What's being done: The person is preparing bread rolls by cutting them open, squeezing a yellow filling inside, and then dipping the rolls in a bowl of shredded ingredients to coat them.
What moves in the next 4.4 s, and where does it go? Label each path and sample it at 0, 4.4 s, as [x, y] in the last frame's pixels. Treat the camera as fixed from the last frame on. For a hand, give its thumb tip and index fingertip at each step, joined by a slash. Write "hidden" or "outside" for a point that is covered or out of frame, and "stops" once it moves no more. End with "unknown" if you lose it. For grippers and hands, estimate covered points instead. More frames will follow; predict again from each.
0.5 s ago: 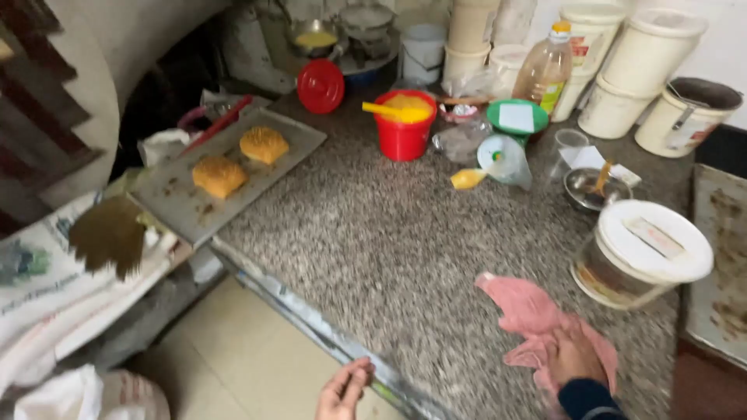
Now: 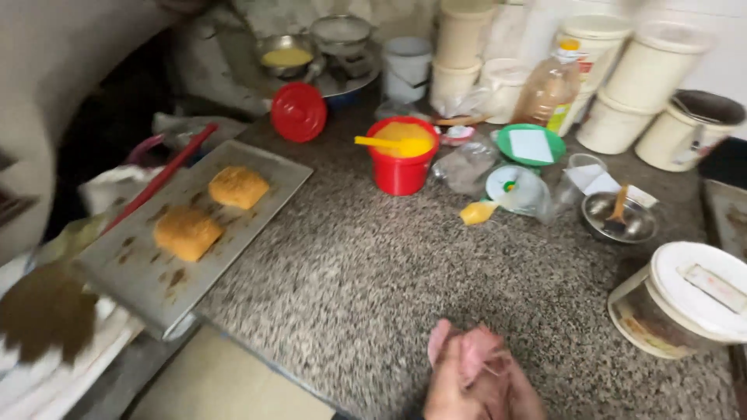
left hand: [483, 359]/[486, 336] [172, 227]/[190, 220]
right hand: [498, 369]/[482, 350] [397, 342]/[424, 324]

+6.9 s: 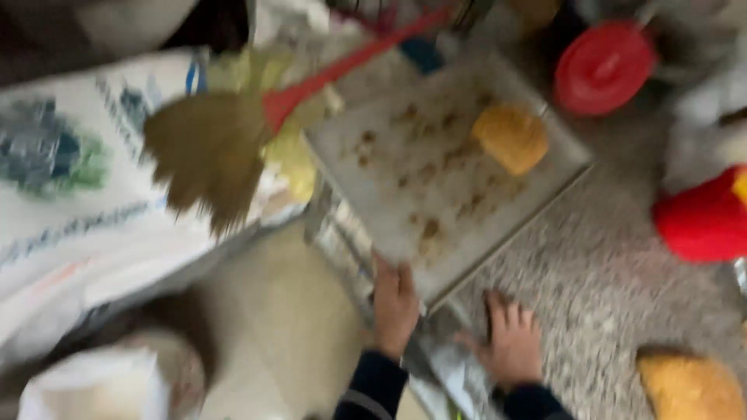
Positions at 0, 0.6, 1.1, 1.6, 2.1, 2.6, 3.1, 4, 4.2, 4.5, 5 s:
metal baking tray: [449, 181] [506, 162] stops
long bread knife with black handle: hidden hidden hidden hidden hidden hidden [358, 379] outside outside outside outside
left hand: [406, 268]/[382, 248] [419, 253]/[407, 232] [393, 281]/[398, 271] [441, 253]/[444, 258] [438, 262]/[441, 261] [418, 292]/[410, 277] outside/[356, 418] outside outside outside outside
right hand: [456, 338]/[492, 290] [461, 341]/[497, 301] [473, 357]/[507, 303] [530, 366]/[525, 335] [477, 347]/[499, 312] [448, 345]/[489, 303] [459, 329]/[484, 298] outside outside outside outside

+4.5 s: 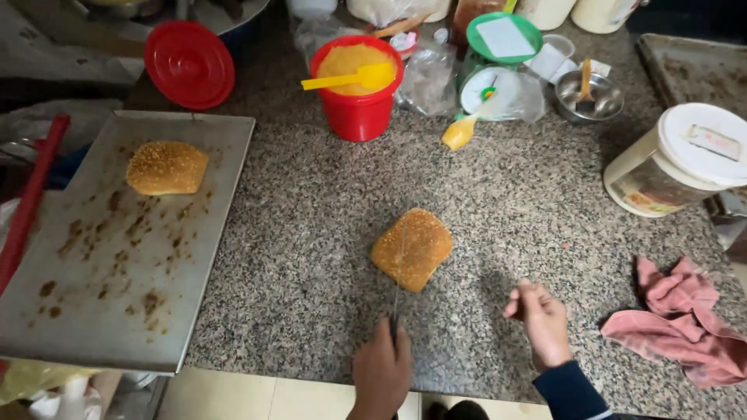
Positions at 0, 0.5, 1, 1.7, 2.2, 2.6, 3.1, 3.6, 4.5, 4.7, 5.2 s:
long bread knife with black handle: [398, 286] [416, 257] [421, 252] stops
left hand: [404, 329]/[398, 334] [425, 301]/[417, 306] [429, 298]/[420, 303] [429, 299]/[419, 303] [429, 299]/[421, 303] [432, 300]/[420, 301] [435, 301]/[420, 299] [436, 303]/[422, 304] [431, 299]/[416, 293] [430, 306]/[416, 303] [433, 298]/[422, 300]
right hand: [525, 286]/[511, 293] [470, 311]/[469, 302] [463, 323]/[460, 309] [460, 323]/[456, 310] [460, 321]/[456, 309] [431, 272]/[430, 244] [424, 275]/[423, 240] [424, 275]/[422, 241] stops

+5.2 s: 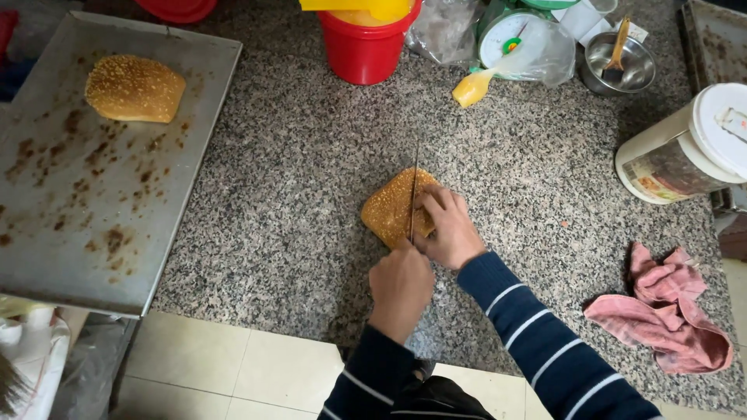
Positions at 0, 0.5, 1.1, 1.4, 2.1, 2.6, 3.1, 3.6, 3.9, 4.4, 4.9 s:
long bread knife with black handle: [412, 209] [411, 221] [411, 219] [410, 216] [410, 217] [409, 236] [408, 235] [406, 242] [402, 251] [407, 236] [402, 264]
left hand: [421, 263]/[409, 263] [424, 270]/[404, 265] [422, 266]/[407, 264] [420, 260]/[408, 259] [425, 261]/[411, 258] [419, 268]/[406, 265] [418, 274]/[408, 277] [414, 278]/[401, 276] [412, 294]/[398, 289] [418, 274]/[401, 275] [408, 304]/[398, 298]

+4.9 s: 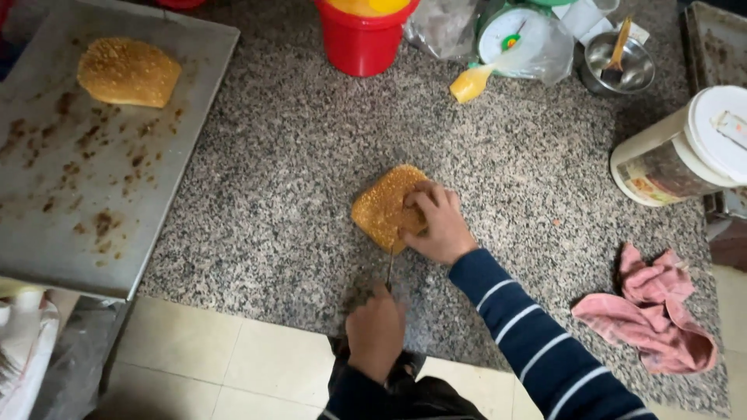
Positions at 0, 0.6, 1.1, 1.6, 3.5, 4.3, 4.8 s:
long bread knife with black handle: [391, 257] [388, 256] [388, 269] [387, 252] hidden hidden [341, 201]
white tub of shredded topping: [679, 148] [679, 148] [679, 148] [679, 148] [679, 148] [682, 163] [602, 204]
round white lid: [721, 132] [721, 132] [721, 132] [721, 132] [721, 132] [718, 146] [624, 193]
right hand: [401, 235]/[404, 203] [403, 236]/[405, 205] [401, 237]/[404, 206] [404, 241]/[406, 207] [497, 199]/[514, 193] [717, 177]/[710, 188] [609, 235]/[615, 223]

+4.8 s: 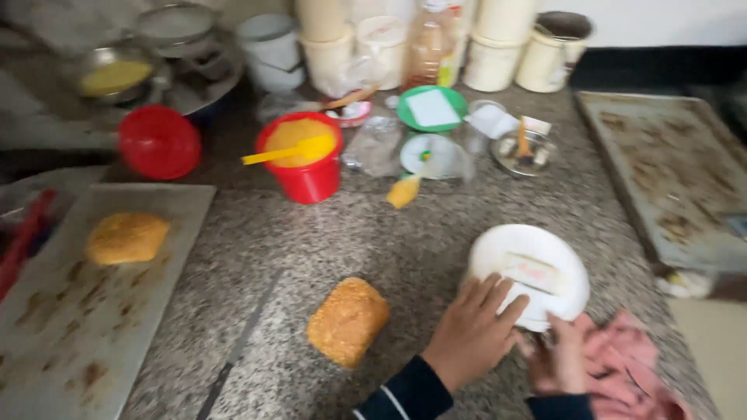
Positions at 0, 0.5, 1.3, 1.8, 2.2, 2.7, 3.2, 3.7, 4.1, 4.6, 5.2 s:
white tub of shredded topping: [523, 286] [530, 297] [540, 291] stops
round white lid: [529, 275] [542, 285] [270, 253] [256, 251] stops
clear piping bag with yellow filling: [420, 176] [420, 176] [420, 176] [420, 176] [432, 175] [415, 196] [434, 265] [472, 293] [432, 291] [404, 327] [300, 320]
left hand: [515, 339]/[522, 300] [557, 331]/[551, 313] [241, 271]/[243, 270] [293, 240]/[286, 231] [422, 196]/[415, 184] [403, 193]/[406, 190] [426, 277]/[428, 302] [490, 358]/[478, 362] [452, 298]/[484, 334] [411, 296]/[401, 314] [276, 260]/[291, 316]
right hand: [547, 312]/[552, 298] [620, 331]/[573, 318] [448, 318]/[440, 323] [453, 317]/[441, 321] unknown

